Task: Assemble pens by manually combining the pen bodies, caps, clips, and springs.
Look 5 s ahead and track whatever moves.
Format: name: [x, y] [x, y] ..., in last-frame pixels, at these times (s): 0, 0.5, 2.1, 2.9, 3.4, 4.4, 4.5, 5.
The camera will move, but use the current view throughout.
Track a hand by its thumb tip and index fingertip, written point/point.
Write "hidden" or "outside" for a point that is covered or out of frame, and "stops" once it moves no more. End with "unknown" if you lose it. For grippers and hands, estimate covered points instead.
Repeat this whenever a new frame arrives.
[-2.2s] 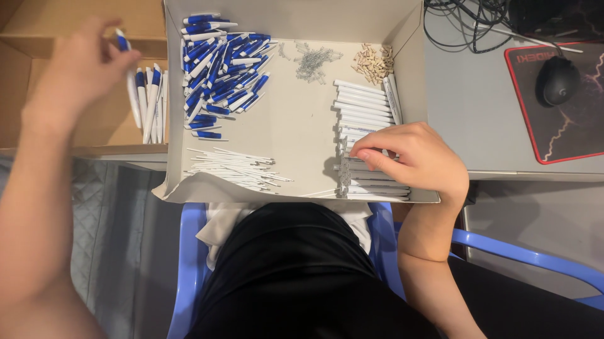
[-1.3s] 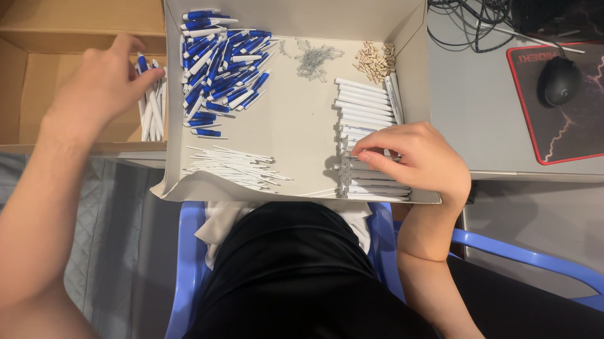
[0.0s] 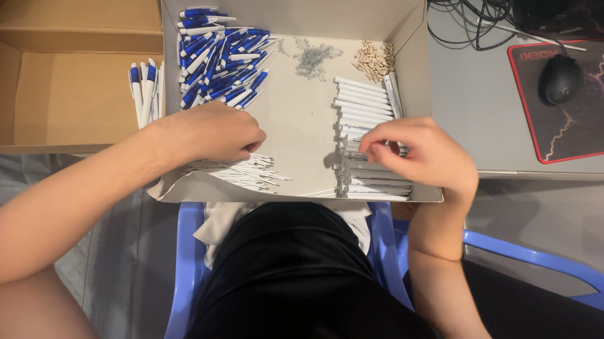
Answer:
small metal spring: hidden hidden [308, 25] [298, 86] [295, 92] [292, 94] [293, 97] [291, 106]
white pen barrel: [392, 98] [392, 98] [392, 98] [392, 98] [392, 98] [392, 98] [392, 98] [380, 115]
left hand: [244, 154]/[242, 153] [245, 143]/[234, 152] [273, 106]/[276, 107] [276, 106]/[277, 105] [277, 104]/[279, 103] [276, 106]/[274, 107] [275, 111]/[270, 110] [271, 117]/[258, 118]
right hand: [375, 145]/[362, 153] [356, 69]/[348, 76] [323, 26]/[323, 32] [319, 79]/[307, 84] [310, 88]/[308, 91] [400, 86]/[402, 93] [404, 86]/[400, 93] [401, 90]/[400, 99]

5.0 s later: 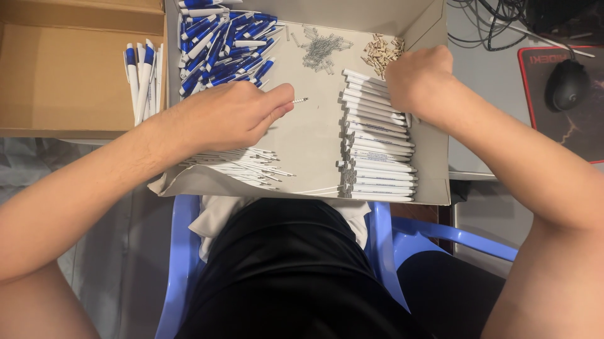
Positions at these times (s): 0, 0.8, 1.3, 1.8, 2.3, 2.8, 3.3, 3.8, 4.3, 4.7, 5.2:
white pen barrel: [408, 118] [356, 121] [345, 124] [326, 101] [340, 113] [332, 128] [333, 131] [337, 129] [345, 127] stops
blue pen cap with white clip: hidden hidden hidden hidden hidden hidden [231, 96] [259, 94] [294, 141] stops
left hand: [282, 111]/[268, 111] [279, 117]/[263, 114] [292, 116]/[265, 108] [358, 118]/[361, 63] [252, 43]/[243, 48] [205, 89]/[209, 99] [208, 88]/[218, 94] [254, 105]/[260, 97] [283, 143]/[322, 129] [276, 140]/[324, 125] [274, 142]/[330, 129]
right hand: [412, 88]/[410, 97] [361, 121]/[376, 122] [344, 127]/[359, 124] [339, 128]/[345, 122] [326, 128]/[339, 125] [324, 138]/[315, 131] [325, 136]/[320, 134] [326, 137]/[320, 131] [326, 138]/[337, 134] [339, 124]/[328, 117] [382, 38]/[377, 43]

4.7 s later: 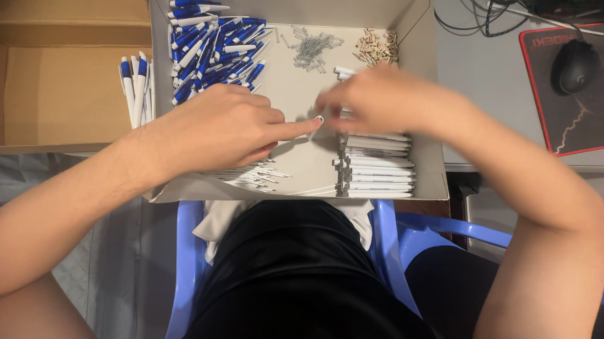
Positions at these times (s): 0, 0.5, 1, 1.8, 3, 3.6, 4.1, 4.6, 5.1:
blue pen cap with white clip: [280, 142] [280, 144] [278, 143] [275, 143] [277, 144] [276, 144] [270, 143] [275, 130] [280, 115]
small beige click piece: hidden hidden [356, 43] [323, 80] [324, 119] [319, 120] [319, 120] [312, 123] [312, 127]
left hand: [266, 142]/[312, 125] [264, 144]/[319, 127] [264, 146]/[320, 124] [260, 143]/[318, 125] [264, 145]/[319, 126] [262, 145]/[319, 126] [258, 141]/[311, 123] [265, 144]/[309, 125] [283, 116]/[279, 107]
right hand: [330, 122]/[319, 116] [372, 32]/[368, 37] [367, 37]/[365, 46] [330, 82]/[327, 79] [331, 118]/[327, 117] [327, 122]/[324, 119] [334, 120]/[324, 115] [333, 129]/[318, 122] [315, 137]/[304, 128]

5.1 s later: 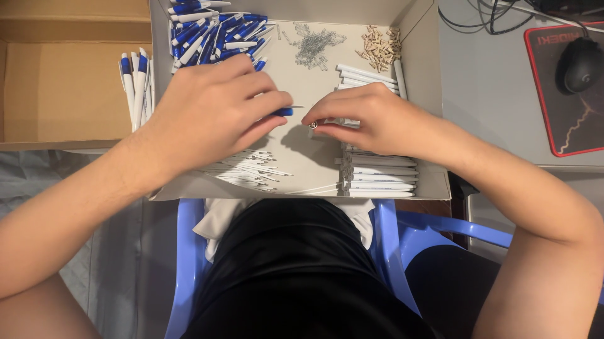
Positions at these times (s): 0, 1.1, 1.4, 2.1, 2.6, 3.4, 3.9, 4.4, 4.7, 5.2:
white pen barrel: [312, 129] [311, 131] [314, 129] [313, 129] [327, 118] [323, 107] [329, 120] stops
blue pen cap with white clip: [281, 112] [288, 119] [289, 123] [284, 120] [279, 121] [275, 107] [287, 120] [279, 123] stops
left hand: [284, 112]/[280, 104] [268, 126]/[306, 112] [265, 132]/[310, 113] [264, 131]/[294, 122] [288, 135]/[289, 114] [275, 115]/[283, 107] [287, 118]/[296, 130] [296, 134]/[307, 126] [297, 142]/[305, 123] [296, 143]/[303, 122]
right hand: [317, 134]/[305, 125] [313, 139]/[309, 131] [314, 137]/[308, 132] [311, 139]/[308, 131] [317, 126]/[303, 111] [360, 109]/[355, 105] [365, 122]/[356, 115] [368, 118]/[361, 115] [368, 119]/[362, 118] [369, 117]/[362, 122]

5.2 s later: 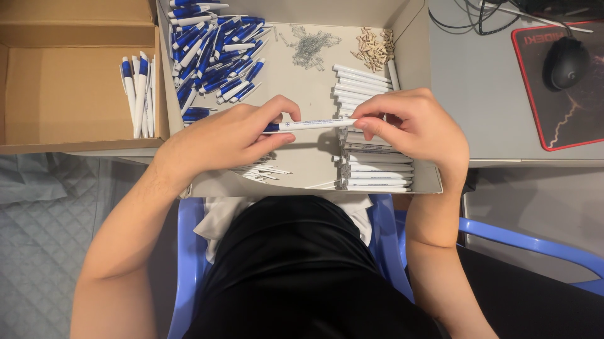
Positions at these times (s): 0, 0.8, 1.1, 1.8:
left hand: [289, 145]/[295, 124] [291, 130]/[293, 130] [289, 126]/[291, 131] [290, 129]/[291, 136]
right hand: [360, 118]/[353, 124] [361, 115]/[356, 128] [359, 123]/[349, 124] [357, 121]/[351, 136]

